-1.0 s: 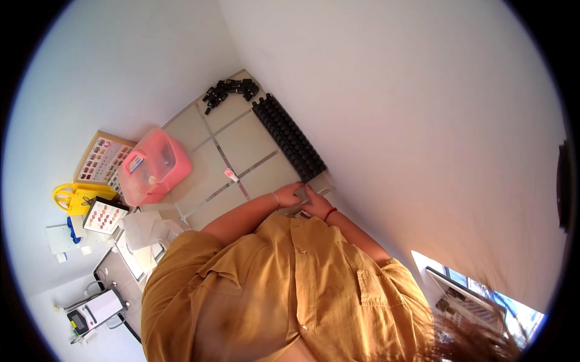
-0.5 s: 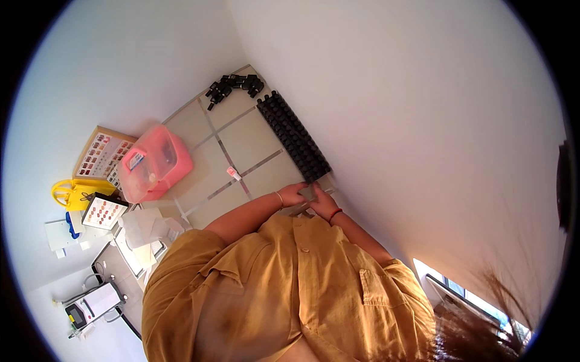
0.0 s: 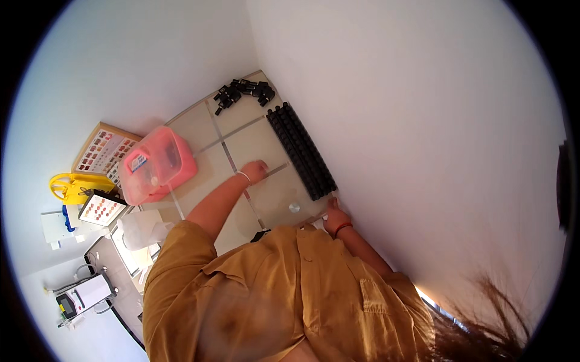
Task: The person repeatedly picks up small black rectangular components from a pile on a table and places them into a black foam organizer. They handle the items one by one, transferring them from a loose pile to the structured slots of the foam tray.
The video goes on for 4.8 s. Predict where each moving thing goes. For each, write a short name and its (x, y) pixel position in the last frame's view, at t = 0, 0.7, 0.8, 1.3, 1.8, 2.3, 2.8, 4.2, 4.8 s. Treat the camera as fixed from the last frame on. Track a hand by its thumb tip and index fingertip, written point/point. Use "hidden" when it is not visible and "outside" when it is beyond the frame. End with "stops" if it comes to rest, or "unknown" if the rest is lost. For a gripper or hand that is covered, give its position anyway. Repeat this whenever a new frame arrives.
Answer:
black nail polish bottle: (264, 99) (264, 99) (264, 99) (256, 124) (250, 156) (283, 210) (314, 207) (328, 199) hidden
left hand: (264, 170)/(266, 168) (263, 118)/(266, 107) (262, 118)/(267, 109) (252, 145)/(258, 136) (252, 178)/(254, 170) (278, 205)/(279, 201) (309, 212)/(312, 208) (320, 215)/(326, 192) (274, 191)/(271, 191)
right hand: (326, 219)/(332, 199) (321, 225)/(332, 204) (322, 225)/(332, 204) (320, 224)/(332, 202) (324, 223)/(332, 200) (316, 229)/(319, 212) (310, 234)/(313, 211) (321, 214)/(330, 196) (319, 227)/(330, 205)

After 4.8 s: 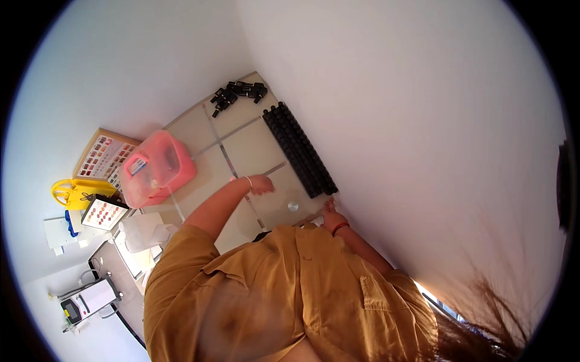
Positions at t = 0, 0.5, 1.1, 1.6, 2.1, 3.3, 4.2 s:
black nail polish bottle: (261, 93) (261, 93) (262, 96) (253, 142) (281, 191) (315, 206) (320, 203)
left hand: (273, 191)/(271, 192) (253, 123)/(253, 114) (259, 118)/(261, 109) (250, 157)/(251, 153) (270, 188)/(273, 183) (306, 217)/(309, 207) (314, 217)/(313, 204)
right hand: (319, 226)/(329, 203) (313, 224)/(330, 206) (317, 225)/(329, 209) (316, 225)/(331, 203) (320, 219)/(327, 203) (310, 222)/(317, 203) (315, 215)/(322, 197)

